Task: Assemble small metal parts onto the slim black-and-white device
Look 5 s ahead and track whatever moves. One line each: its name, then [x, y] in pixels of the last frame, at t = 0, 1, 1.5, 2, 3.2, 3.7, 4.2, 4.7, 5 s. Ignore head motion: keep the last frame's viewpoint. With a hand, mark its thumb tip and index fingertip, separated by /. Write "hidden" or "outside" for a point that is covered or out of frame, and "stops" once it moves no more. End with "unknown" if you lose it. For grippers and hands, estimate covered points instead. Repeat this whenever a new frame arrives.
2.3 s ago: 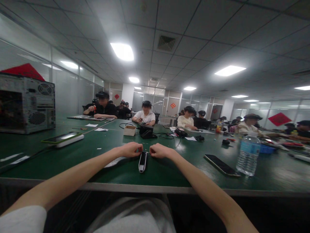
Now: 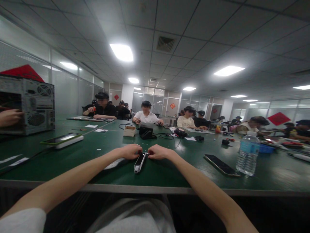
right hand: [150, 158]/[149, 157] [152, 158]/[151, 157] [151, 155]/[149, 154] [151, 154]/[148, 154] [152, 154]/[148, 153] [148, 154]/[146, 153] stops

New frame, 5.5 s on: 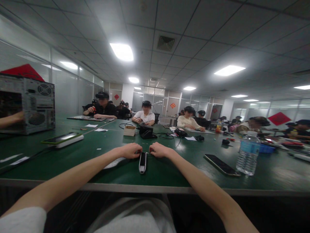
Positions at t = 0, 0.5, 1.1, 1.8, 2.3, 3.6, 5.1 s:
right hand: [152, 153]/[150, 153] [154, 155]/[152, 154] [154, 155]/[152, 155] [152, 157]/[150, 156] [155, 156]/[154, 156] [146, 150]/[145, 149] [146, 153]/[143, 155]

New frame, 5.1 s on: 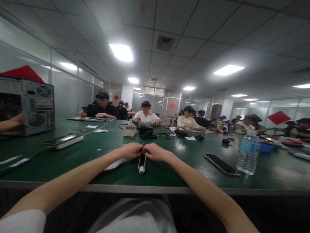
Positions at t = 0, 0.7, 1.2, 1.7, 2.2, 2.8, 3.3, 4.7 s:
right hand: [146, 154]/[143, 155] [149, 153]/[147, 154] [150, 155]/[149, 155] stops

